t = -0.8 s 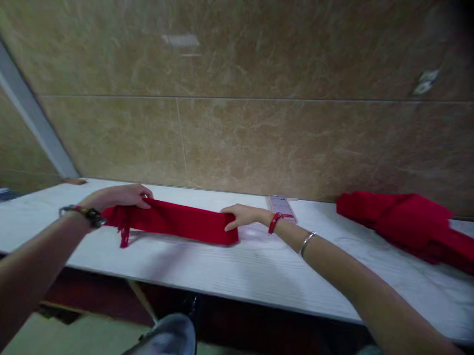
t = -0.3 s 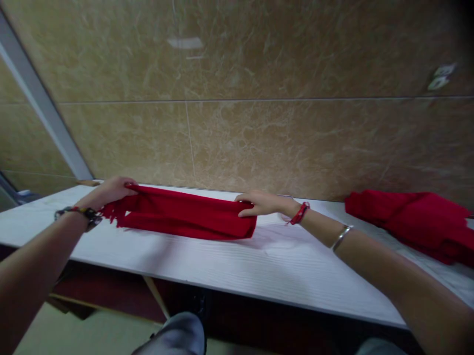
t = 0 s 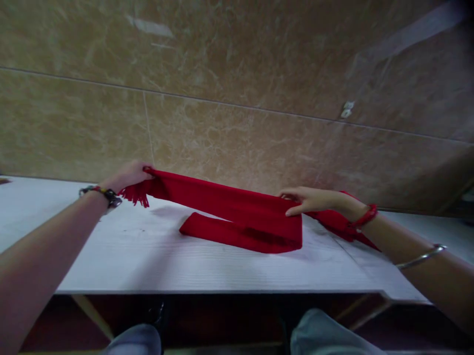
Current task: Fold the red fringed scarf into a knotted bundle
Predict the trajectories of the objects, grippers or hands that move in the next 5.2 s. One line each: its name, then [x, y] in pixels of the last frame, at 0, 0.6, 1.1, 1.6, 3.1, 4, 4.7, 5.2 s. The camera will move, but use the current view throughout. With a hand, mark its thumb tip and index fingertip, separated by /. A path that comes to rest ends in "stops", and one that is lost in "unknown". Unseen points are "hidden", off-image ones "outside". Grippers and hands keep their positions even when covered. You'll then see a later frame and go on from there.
red fringed scarf: [233, 207] [214, 239] [211, 239] [209, 235] [175, 221] [181, 219] [196, 219] [197, 220]
left hand: [152, 178]/[154, 176] [119, 207]/[123, 208] [222, 230]/[225, 226] [245, 217]/[245, 218] [170, 213]/[168, 208] [256, 231]/[256, 228] [257, 233]/[260, 232] [251, 229]/[258, 230]
right hand: [283, 214]/[274, 205] [285, 244]/[277, 237] [269, 229]/[261, 224] [260, 225]/[253, 213] [284, 221]/[284, 218] [295, 234]/[283, 229] [310, 236]/[296, 231] [313, 237]/[300, 232]

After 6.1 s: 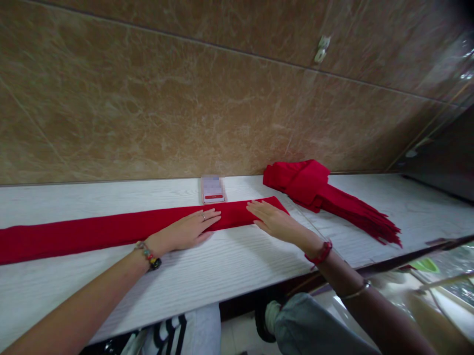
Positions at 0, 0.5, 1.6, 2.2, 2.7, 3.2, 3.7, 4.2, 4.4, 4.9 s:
red fringed scarf: [118, 230] [102, 234] [94, 233] [136, 232] [125, 234] [134, 232] [145, 230] [145, 231] [146, 230] [133, 233]
left hand: [211, 233]/[222, 221] [213, 239]/[225, 226] [135, 240]/[152, 233] [116, 245]/[135, 234] [83, 253]/[105, 241] [73, 258]/[101, 245] [21, 267]/[44, 253] outside/[31, 260] outside/[14, 253] outside
right hand: [257, 222]/[246, 211] [239, 232]/[229, 219] [194, 233]/[185, 232] [175, 237]/[169, 230] [143, 244]/[134, 242] [143, 249]/[133, 247] [88, 256]/[90, 255] [95, 256]/[85, 253] [61, 268]/[58, 250] [61, 272]/[59, 255]

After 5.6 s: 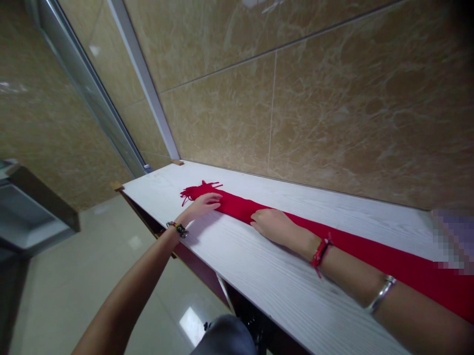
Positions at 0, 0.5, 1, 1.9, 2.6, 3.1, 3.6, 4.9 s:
red fringed scarf: [318, 232] [306, 232] [309, 232] [310, 228] [317, 230] stops
right hand: [252, 223]/[253, 223] [245, 216]/[239, 213] [247, 219]/[239, 212] [266, 223]/[253, 218] [271, 237]/[257, 223] [269, 243]/[261, 222] [270, 228]/[267, 212] outside

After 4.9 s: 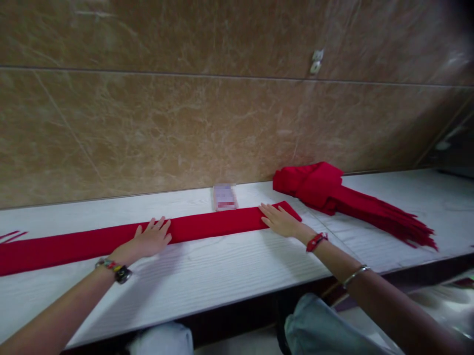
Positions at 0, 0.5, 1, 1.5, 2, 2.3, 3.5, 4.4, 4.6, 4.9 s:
red fringed scarf: [130, 238] [158, 231] [169, 228] [142, 234] [168, 228] [180, 226] [186, 225] [179, 226] [172, 228] [136, 236]
left hand: [174, 233]/[173, 221] [225, 236]/[227, 223] [253, 230]/[253, 216] [213, 241]/[214, 223] [254, 225]/[253, 221] [265, 220]/[264, 221] [261, 221]/[263, 222] [260, 240]/[267, 226] [248, 242]/[255, 225] [215, 243]/[218, 226]
right hand: [264, 219]/[258, 211] [282, 220]/[273, 214] [275, 210]/[269, 205] [257, 217]/[253, 205] [302, 217]/[291, 210] [308, 215]/[292, 211] [300, 213]/[298, 218] [282, 226]/[276, 212] [278, 224]/[273, 210] [256, 233]/[249, 217]

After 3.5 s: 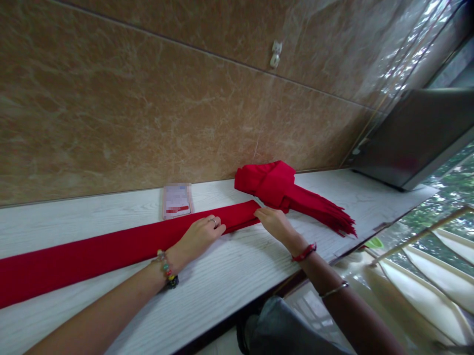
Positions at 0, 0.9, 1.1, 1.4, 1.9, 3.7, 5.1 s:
red fringed scarf: [107, 251] [93, 257] [75, 264] outside outside [31, 277] outside
left hand: [218, 230]/[220, 231] [215, 256]/[224, 236] [199, 262]/[210, 238] [154, 271]/[163, 244] [90, 296]/[107, 260] unknown
right hand: [258, 216]/[257, 221] [241, 233]/[235, 217] [237, 231]/[232, 215] [211, 245]/[205, 226] [181, 266]/[179, 241] outside outside

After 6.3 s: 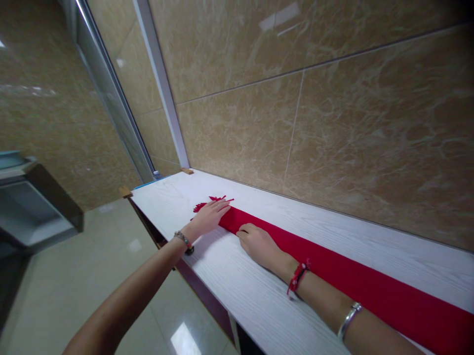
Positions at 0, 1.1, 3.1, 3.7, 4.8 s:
red fringed scarf: [322, 262] [331, 264] [414, 296] [404, 290] outside
right hand: [241, 237]/[237, 239] [249, 234]/[249, 220] unknown

